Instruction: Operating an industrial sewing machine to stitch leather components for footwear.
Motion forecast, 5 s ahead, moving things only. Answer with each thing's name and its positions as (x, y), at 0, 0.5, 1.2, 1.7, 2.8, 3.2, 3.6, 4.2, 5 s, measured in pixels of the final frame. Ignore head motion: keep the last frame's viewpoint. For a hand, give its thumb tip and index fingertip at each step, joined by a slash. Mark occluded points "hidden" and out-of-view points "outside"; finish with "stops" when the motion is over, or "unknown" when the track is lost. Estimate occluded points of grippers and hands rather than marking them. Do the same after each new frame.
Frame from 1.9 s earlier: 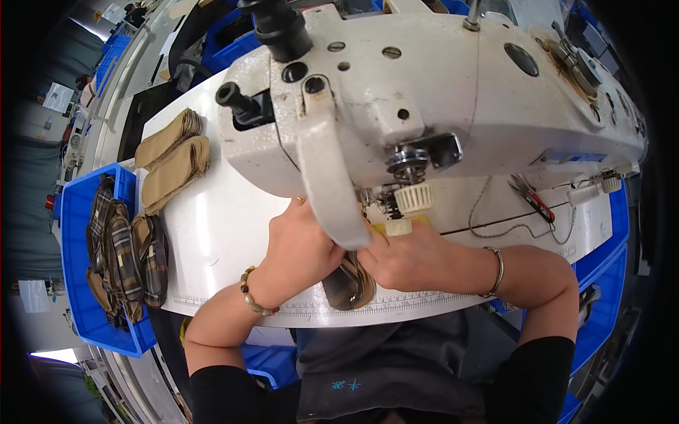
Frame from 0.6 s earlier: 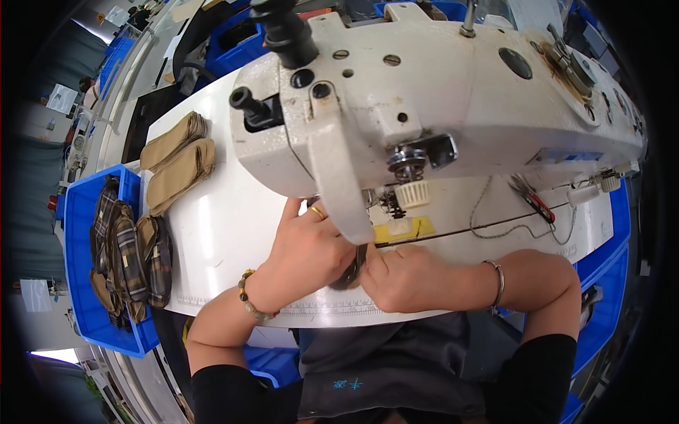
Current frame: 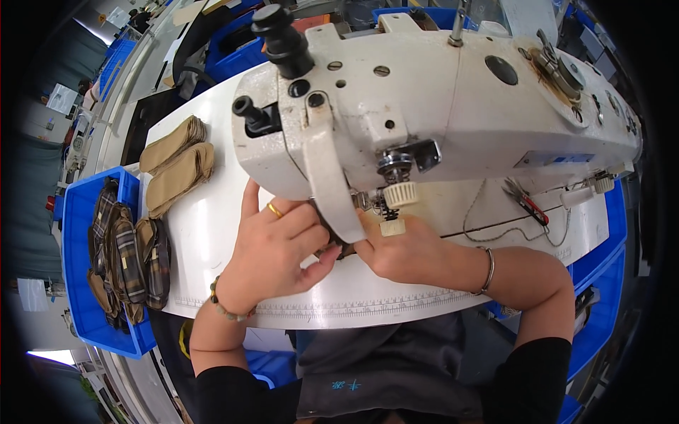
plaid shoe upper piece with tan lining: (333, 245) (327, 243) (336, 245) (299, 210) hidden hidden hidden (260, 193) (255, 196)
left hand: (327, 245)/(325, 240) (331, 252)/(325, 243) (339, 255)/(347, 235) (336, 250)/(349, 239) (331, 218)/(335, 212) (330, 213)/(333, 206) (334, 210)/(331, 205) (318, 218)/(323, 217) (326, 213)/(328, 212)
right hand: (371, 250)/(374, 245) (359, 256)/(369, 249) (362, 239)/(365, 236) (373, 255)/(379, 253) (370, 236)/(371, 227) (370, 243)/(377, 238) (370, 241)/(378, 237) (371, 234)/(377, 230) (381, 221)/(383, 222)

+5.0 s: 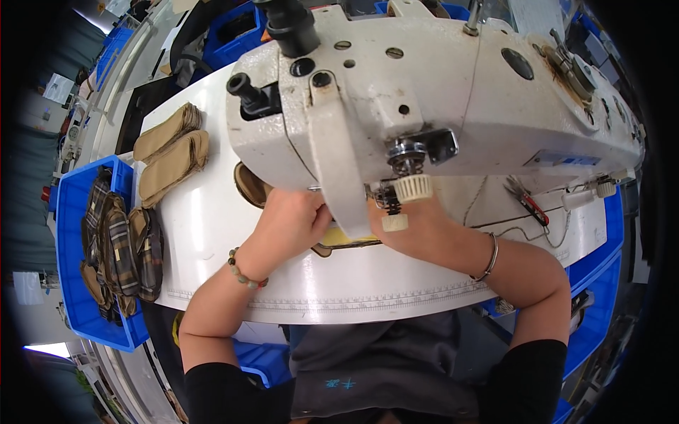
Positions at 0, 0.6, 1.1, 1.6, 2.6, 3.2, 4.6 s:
left hand: (325, 204)/(327, 203) (318, 208)/(325, 200) (320, 206)/(330, 197) (332, 210)/(345, 197) (328, 209)/(339, 197) (332, 219)/(345, 203) (318, 213)/(334, 201)
right hand: (380, 214)/(383, 216) (378, 212)/(382, 215) (380, 215)/(384, 211) (361, 212)/(364, 205) (360, 216)/(370, 212) (368, 220)/(366, 215) (374, 212)/(384, 215)

